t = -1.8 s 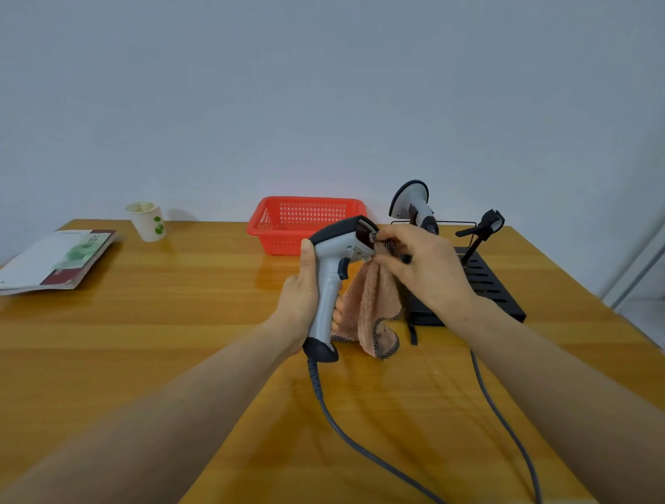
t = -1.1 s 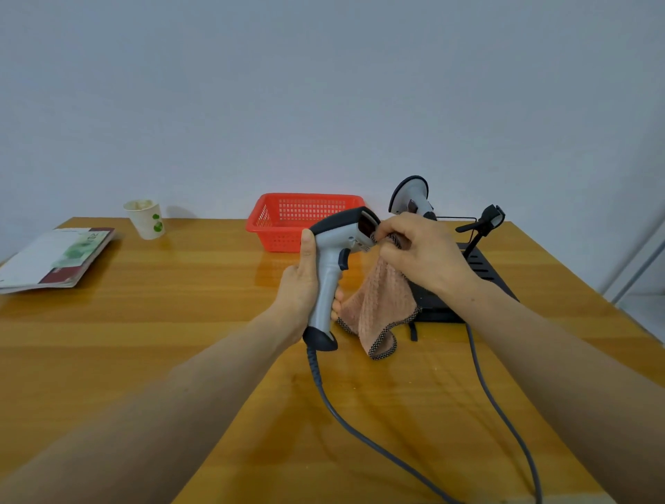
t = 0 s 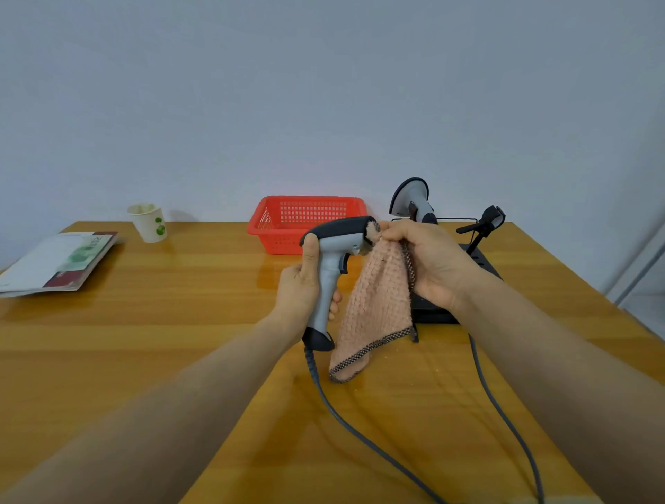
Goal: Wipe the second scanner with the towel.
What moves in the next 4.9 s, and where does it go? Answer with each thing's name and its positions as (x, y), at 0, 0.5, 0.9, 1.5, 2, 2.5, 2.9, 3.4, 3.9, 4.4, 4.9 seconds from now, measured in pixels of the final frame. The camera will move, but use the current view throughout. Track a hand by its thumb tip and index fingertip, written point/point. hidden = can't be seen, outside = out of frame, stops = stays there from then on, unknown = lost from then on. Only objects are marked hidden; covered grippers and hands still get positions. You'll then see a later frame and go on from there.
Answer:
grey and black barcode scanner: (329, 266) (321, 263) (327, 270) (326, 270) (335, 272) (343, 265) (342, 264) (339, 262) (332, 255) (333, 257) (342, 263)
pink towel with dark trim: (376, 303) (379, 309) (383, 286) (384, 309) (371, 309) (379, 312) (378, 312) (375, 320) (365, 337) stops
left hand: (313, 233)/(337, 285) (295, 234)/(337, 283) (303, 236)/(340, 287) (304, 239)/(340, 290) (308, 251)/(348, 288) (314, 242)/(362, 280) (314, 242)/(369, 263) (311, 239)/(370, 261) (305, 229)/(351, 260) (305, 230)/(347, 257) (342, 245)/(355, 259)
right hand: (374, 237)/(365, 230) (369, 239)/(361, 241) (362, 210)/(350, 199) (372, 236)/(359, 232) (374, 244)/(371, 235) (388, 262)/(379, 257) (367, 259)/(360, 239) (367, 269)/(357, 258) (359, 306)/(350, 296) (349, 303)/(349, 307) (359, 295)/(357, 297)

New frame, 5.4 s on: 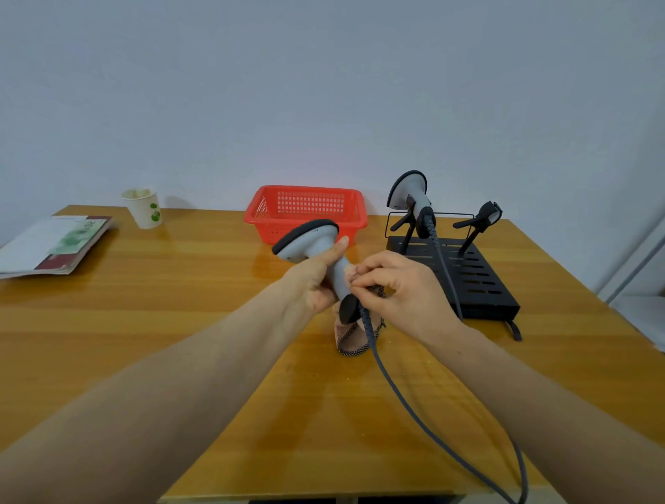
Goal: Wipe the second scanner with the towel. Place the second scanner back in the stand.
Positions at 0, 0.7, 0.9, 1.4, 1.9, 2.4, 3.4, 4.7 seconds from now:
grey and black barcode scanner: (330, 262) (330, 262) (326, 263) (323, 267) (359, 272) (364, 271) (545, 164) (503, 185)
pink towel with dark trim: (353, 328) (353, 328) (354, 329) (364, 330) (349, 328) (348, 323) (391, 327) hidden
left hand: (355, 244)/(353, 263) (349, 259)/(329, 253) (346, 261)/(324, 257) (344, 265)/(322, 263) (371, 273)/(366, 265) (380, 277)/(370, 271) (509, 169)/(495, 190) (455, 211)/(470, 226)
right hand: (353, 288)/(351, 286) (364, 309)/(364, 309) (375, 323)/(376, 326) (380, 309)/(385, 312) (373, 257)/(369, 256) (387, 285)/(379, 283) (550, 194)/(547, 193) (524, 186)/(509, 194)

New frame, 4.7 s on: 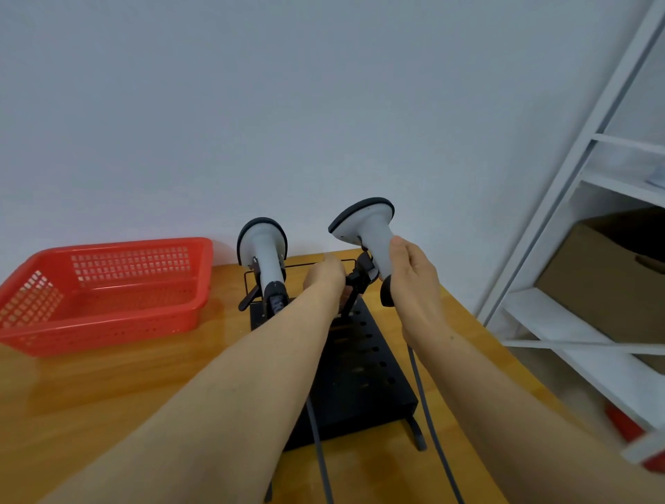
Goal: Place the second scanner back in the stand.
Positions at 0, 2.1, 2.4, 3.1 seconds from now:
grey and black barcode scanner: (374, 237) (347, 246) stops
right hand: (399, 236)/(383, 249) (362, 249)/(388, 226) (361, 246)/(386, 226) (368, 251)/(385, 244)

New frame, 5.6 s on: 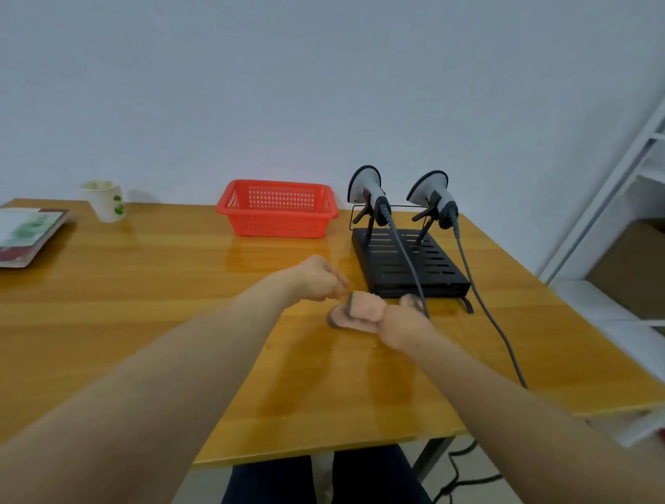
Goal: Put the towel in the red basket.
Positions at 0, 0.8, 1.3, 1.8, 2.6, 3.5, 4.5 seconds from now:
pink towel with dark trim: (363, 312) (294, 309) (275, 282) (286, 209) (293, 197) (293, 212) (293, 212)
black slotted scanner stand: (408, 262) (408, 262) (408, 262) (408, 262) (408, 262) (408, 262) (405, 245)
left hand: (337, 298)/(346, 291) (293, 278)/(301, 280) (264, 263)/(273, 256) (285, 185)/(285, 200) (267, 186)/(270, 179) (341, 236)/(334, 231) (390, 262)/(375, 249)
right hand: (377, 316)/(382, 306) (308, 327)/(305, 305) (287, 269)/(284, 271) (283, 192)/(281, 188) (300, 186)/(295, 179) (417, 165)/(404, 158) (440, 273)/(448, 260)

